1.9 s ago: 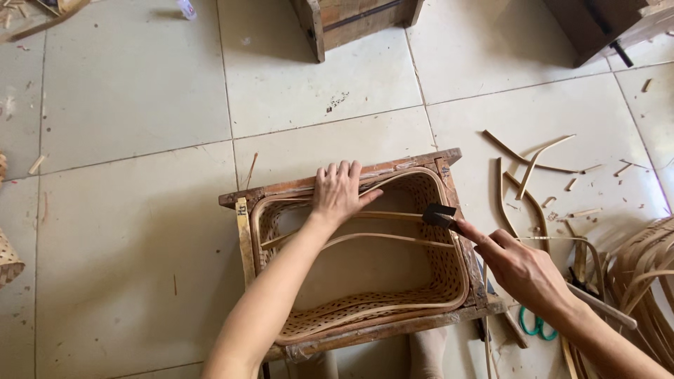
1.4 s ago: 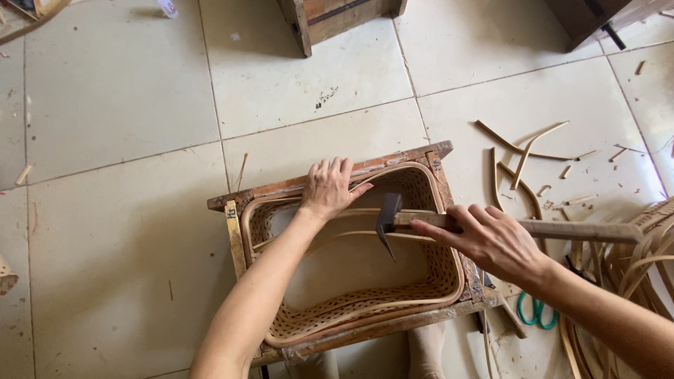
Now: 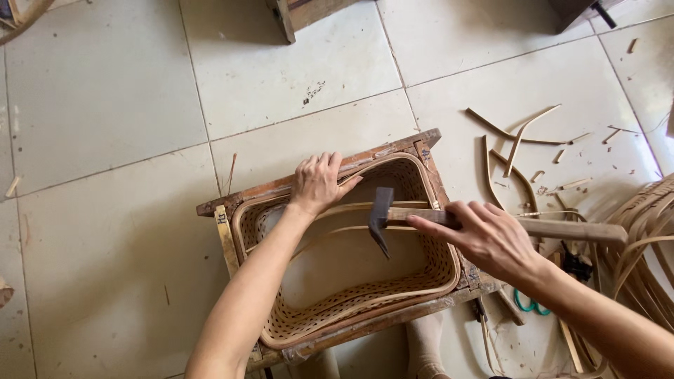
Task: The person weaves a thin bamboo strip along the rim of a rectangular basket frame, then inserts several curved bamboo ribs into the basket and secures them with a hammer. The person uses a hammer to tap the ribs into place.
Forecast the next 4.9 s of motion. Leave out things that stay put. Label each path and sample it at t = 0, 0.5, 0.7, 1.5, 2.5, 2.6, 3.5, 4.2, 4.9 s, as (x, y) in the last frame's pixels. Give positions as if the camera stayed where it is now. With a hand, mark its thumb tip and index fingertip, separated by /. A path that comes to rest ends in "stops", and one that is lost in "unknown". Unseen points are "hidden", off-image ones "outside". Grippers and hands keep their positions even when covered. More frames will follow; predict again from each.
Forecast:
hammer with wooden handle: (474, 222) (484, 216) (503, 204) (478, 235) (488, 240) stops
long bamboo brace strip: (348, 207) (348, 207) (348, 207) (348, 207) (349, 219) (347, 213) (352, 188) (505, 204) (505, 204)
long bamboo brace strip: (348, 228) (348, 228) (348, 228) (348, 228) (348, 228) (348, 228) (348, 228) (347, 236) (348, 244)
left hand: (360, 178)/(334, 165) (358, 180)/(332, 166) (361, 197)/(334, 159) (398, 330)/(385, 290) (408, 336)/(394, 298) (407, 336)/(393, 298) (406, 334)/(390, 291) (372, 185)/(351, 164) (369, 181)/(349, 161)
right hand: (464, 223)/(419, 216) (462, 210)/(442, 186) (497, 217)/(504, 185) (472, 243)/(484, 221) (245, 274)/(261, 269) (249, 276)/(266, 270) (208, 264)/(216, 236) (276, 273)/(273, 260) (272, 293)/(285, 288)

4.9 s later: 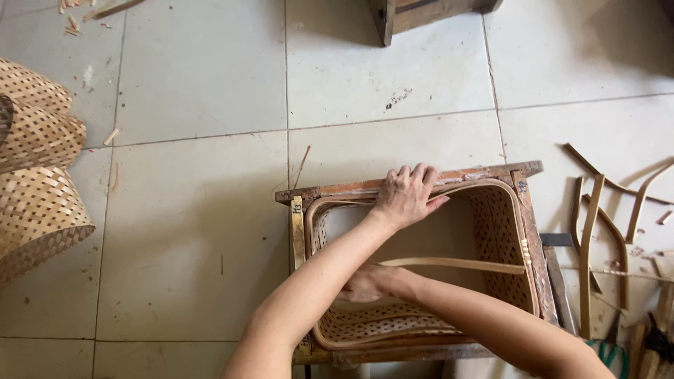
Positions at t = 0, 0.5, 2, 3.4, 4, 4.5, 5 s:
long bamboo brace strip: (427, 261) (420, 261) (432, 255) (405, 254) stops
curved bamboo rib: (619, 240) (619, 240) (619, 240) (619, 240) (619, 240) (611, 237) (603, 234)
left hand: (444, 197)/(427, 172) (445, 198)/(425, 173) (448, 194)/(429, 172) (444, 194)/(425, 174) (443, 195)/(430, 169) (455, 343)/(441, 300) (449, 355)/(448, 309)
right hand: (327, 287)/(337, 284) (301, 261)/(320, 266) (307, 261)/(315, 252) (323, 255)/(316, 246) (320, 262)/(310, 240) (600, 188)/(606, 179) (579, 210)/(596, 198)

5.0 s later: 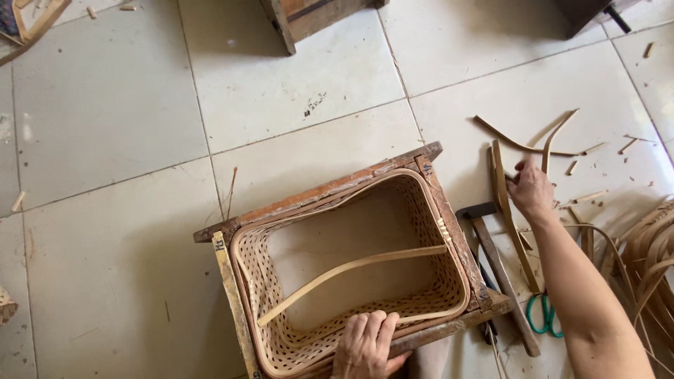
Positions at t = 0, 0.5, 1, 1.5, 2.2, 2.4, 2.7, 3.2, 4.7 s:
knife with wooden handle: (485, 277) (485, 277) (485, 277) (485, 277) (485, 277) (476, 271) (512, 294) (545, 323) (505, 364)
curved bamboo rib: (532, 200) (570, 126) (418, 266) (548, 271) (548, 279) stops
left hand: (405, 358)/(394, 314) (401, 353)/(389, 316) (397, 350)/(388, 319) (394, 336)/(389, 317) (382, 335)/(377, 313) (382, 332)/(375, 309) (391, 335)/(381, 313) (396, 337)/(386, 315) (395, 333)/(390, 314)
right hand: (508, 180)/(521, 166) (569, 90)/(561, 82) (399, 171)/(395, 181) (515, 179)/(518, 187) (479, 297)/(472, 274) (465, 266)/(471, 258) (482, 268)/(484, 263) (537, 272)/(528, 250) (446, 349)/(430, 310)

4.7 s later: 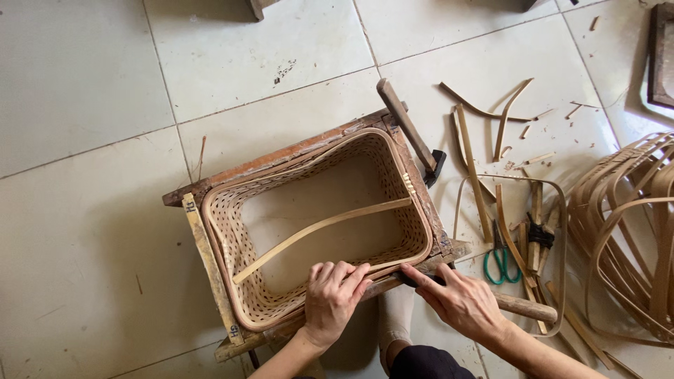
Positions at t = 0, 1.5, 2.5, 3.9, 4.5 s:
knife with wooden handle: (469, 295) (455, 242) stops
curved bamboo rib: (505, 234) (421, 220) (397, 209) (391, 187) (391, 187)
curved bamboo rib: (461, 158) (461, 158) (461, 158) (462, 143) (407, 195)
left hand: (369, 282)/(364, 265) (376, 295)/(366, 266) (317, 161)/(317, 153) (357, 308)/(342, 273) (361, 306)/(343, 275)
right hand: (417, 293)/(402, 259) (409, 119)/(403, 122) (360, 146)/(367, 154) (460, 126)/(470, 124) (400, 97)/(384, 110)

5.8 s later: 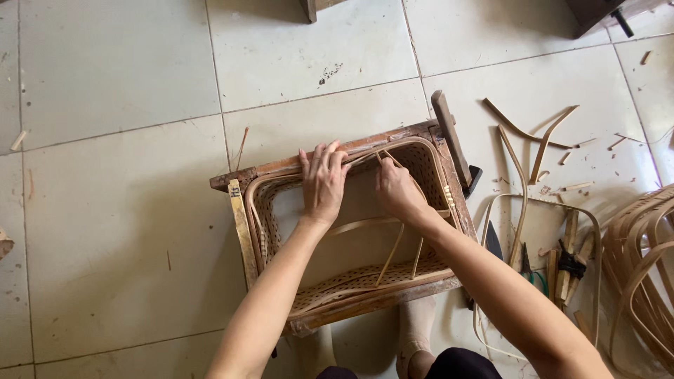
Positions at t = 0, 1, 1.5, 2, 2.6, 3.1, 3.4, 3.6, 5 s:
curved bamboo rib: (548, 137) (548, 137) (548, 137) (548, 137) (548, 137) (539, 136) (657, 113) (624, 153) (372, 219)
left hand: (346, 164)/(341, 155) (332, 166)/(327, 158) (320, 162)/(318, 158) (350, 319)/(336, 284) (344, 319)/(336, 290) (338, 320)/(327, 292) (350, 318)/(337, 291) (353, 317)/(339, 288) (323, 161)/(320, 152)
right hand: (379, 169)/(385, 174) (367, 168)/(374, 149) (340, 162)/(333, 135) (359, 314)/(350, 282) (363, 306)/(347, 285) (526, 174)/(538, 173) (663, 106)/(666, 106) (625, 80)/(613, 68) (343, 168)/(350, 172)

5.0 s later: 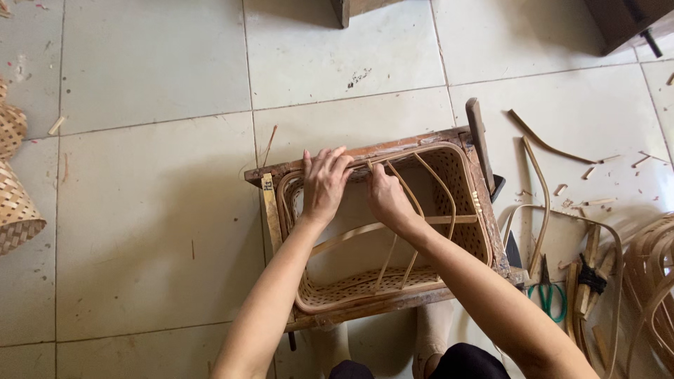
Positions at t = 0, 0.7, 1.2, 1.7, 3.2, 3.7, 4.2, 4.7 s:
hammer with wooden handle: (482, 151) (482, 151) (482, 151) (482, 151) (482, 151) (482, 151) (502, 135) (545, 188)
curved bamboo rib: (549, 147) (549, 147) (543, 143) (535, 121) (383, 229) (379, 227) (370, 226) (370, 226)
left hand: (350, 168)/(349, 160) (348, 165)/(346, 164) (326, 172)/(330, 166) (335, 173)/(336, 165) (332, 167)/(331, 165) (332, 164)/(330, 165) (312, 170)/(347, 160) (322, 171)/(328, 167)
right hand: (370, 176)/(376, 181) (370, 181)/(373, 175) (539, 142)/(542, 138) (530, 109)/(529, 110) (355, 183)/(362, 186) (350, 181)/(355, 182) (500, 130)/(492, 118) (564, 209)/(573, 207)

